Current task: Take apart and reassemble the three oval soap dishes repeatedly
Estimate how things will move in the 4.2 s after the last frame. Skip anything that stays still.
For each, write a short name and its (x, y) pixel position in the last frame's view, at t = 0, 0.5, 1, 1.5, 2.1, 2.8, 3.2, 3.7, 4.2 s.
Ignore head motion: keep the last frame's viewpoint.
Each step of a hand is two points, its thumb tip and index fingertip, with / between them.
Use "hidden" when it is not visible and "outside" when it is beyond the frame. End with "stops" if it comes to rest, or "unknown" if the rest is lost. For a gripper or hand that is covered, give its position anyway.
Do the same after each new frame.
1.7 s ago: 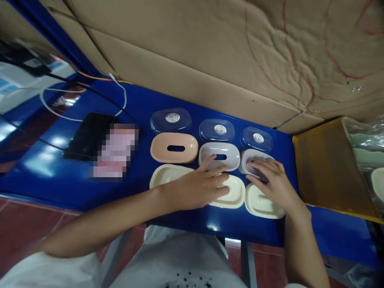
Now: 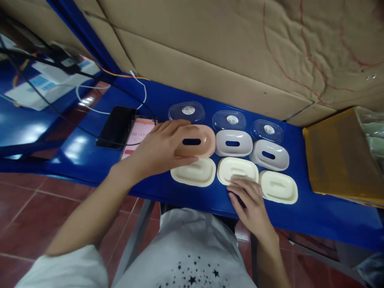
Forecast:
peach oval slotted soap tray: (193, 142) (198, 171) stops
clear oval lid with sticker: (187, 112) (187, 112) (187, 112) (187, 112) (188, 114) (198, 171) (201, 173) (200, 172) (196, 169)
left hand: (191, 156)/(199, 135) (197, 187)/(204, 162) (196, 189)/(205, 162) (195, 152)/(195, 124) (194, 129)/(190, 105) (195, 190)/(201, 163) (195, 190)/(206, 170) (193, 188)/(202, 169) (186, 187)/(190, 162)
right hand: (234, 196)/(227, 189) (233, 195)/(227, 190) (220, 195)/(209, 187) (226, 190)/(212, 187) (222, 191)/(212, 173) (224, 190)/(217, 176) (221, 190)/(212, 177) (221, 189)/(210, 175) (220, 189)/(211, 171)

